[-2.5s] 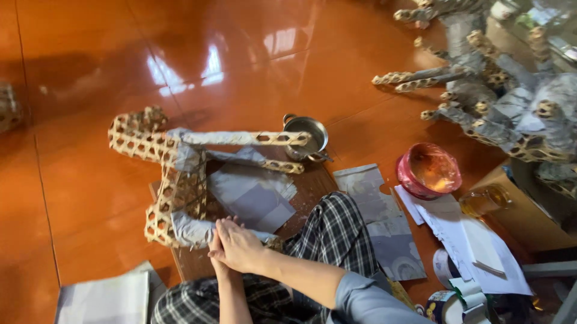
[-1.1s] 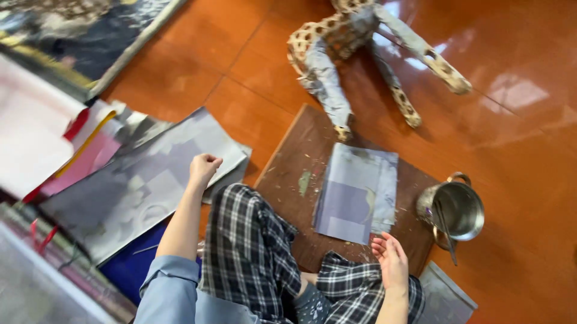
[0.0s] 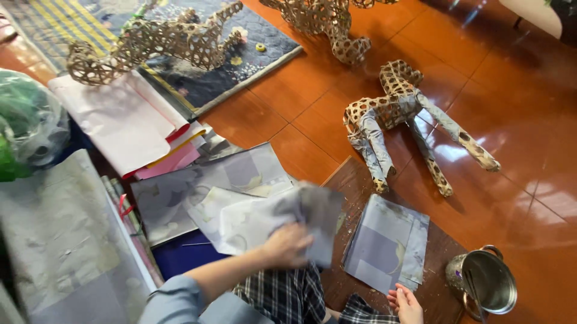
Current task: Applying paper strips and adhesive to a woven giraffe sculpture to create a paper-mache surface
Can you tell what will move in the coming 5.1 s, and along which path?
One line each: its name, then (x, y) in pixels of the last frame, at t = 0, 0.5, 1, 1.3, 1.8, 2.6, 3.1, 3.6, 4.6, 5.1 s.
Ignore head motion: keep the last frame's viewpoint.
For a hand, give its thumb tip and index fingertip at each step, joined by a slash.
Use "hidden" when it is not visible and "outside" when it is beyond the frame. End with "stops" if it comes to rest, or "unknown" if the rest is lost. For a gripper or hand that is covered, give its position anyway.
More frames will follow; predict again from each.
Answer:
long gray-purple patterned paper sheet: (266, 219) (265, 230) (273, 235) (321, 245) (375, 217) (361, 232) (372, 227) (367, 227) stops
glue applicator tongs: (472, 293) (472, 293) (472, 293) (472, 293) (472, 293) (480, 288) (468, 288) (380, 289) (442, 265) (437, 258)
left hand: (310, 263)/(311, 245) (307, 265)/(298, 266) (312, 271)/(307, 271) (358, 297)/(370, 288) (346, 238)/(355, 225) (315, 205)/(307, 191) (328, 200)/(319, 198) (315, 203)/(314, 200) stops
right hand: (400, 287)/(395, 285) (399, 286)/(395, 282) (387, 285)/(383, 277) (369, 275)/(374, 262) (407, 265)/(421, 263) (481, 299)/(486, 292) (461, 303)/(469, 299) (372, 296)/(372, 290) (422, 278)/(432, 275) (423, 275)/(438, 265)

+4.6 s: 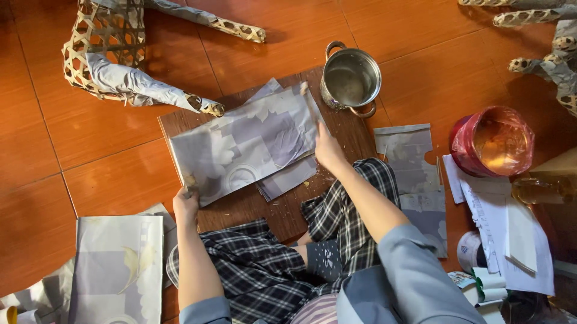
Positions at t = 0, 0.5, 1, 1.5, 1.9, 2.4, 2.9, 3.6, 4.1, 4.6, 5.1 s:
glue applicator tongs: (314, 111) (307, 109) (349, 93) (289, 163) (312, 108) (257, 138) (247, 191) (356, 97) (332, 109) (200, 185) (180, 176)
left hand: (195, 192)/(195, 189) (194, 192)/(192, 189) (192, 190)/(187, 186) (196, 192)/(190, 187) (198, 192)/(192, 187) (196, 193)/(192, 188) (197, 193)/(192, 187) (194, 196)/(190, 189) (182, 188)/(180, 186) (185, 195)/(181, 188) (181, 197)/(183, 194)
right hand: (314, 142)/(317, 129) (313, 136)/(312, 115) (352, 108)/(355, 103) (309, 179)/(305, 171) (323, 138)/(321, 124) (259, 177)/(254, 160) (263, 211)/(260, 201) (362, 117)/(361, 117) (341, 136)/(336, 129) (240, 199)/(216, 190) (215, 194)/(194, 183)

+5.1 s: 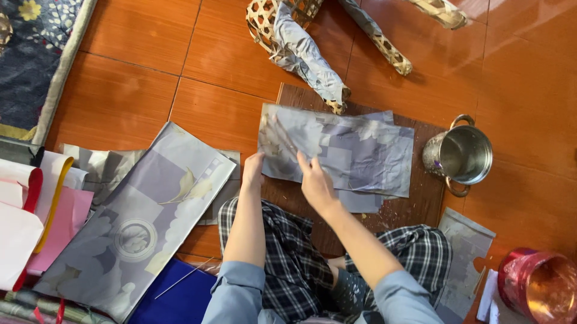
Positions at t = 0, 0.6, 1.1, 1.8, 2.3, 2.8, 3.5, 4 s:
glue applicator tongs: (288, 141) (325, 181) (363, 156) (362, 181) (315, 166) (346, 177) (431, 196) (439, 254)
right hand: (308, 175)/(298, 154) (325, 203)/(322, 193) (342, 185)/(338, 179) (352, 211)/(351, 191) (314, 198)/(312, 179) (336, 205)/(334, 191) (387, 206)/(381, 207) (392, 237)/(386, 233)

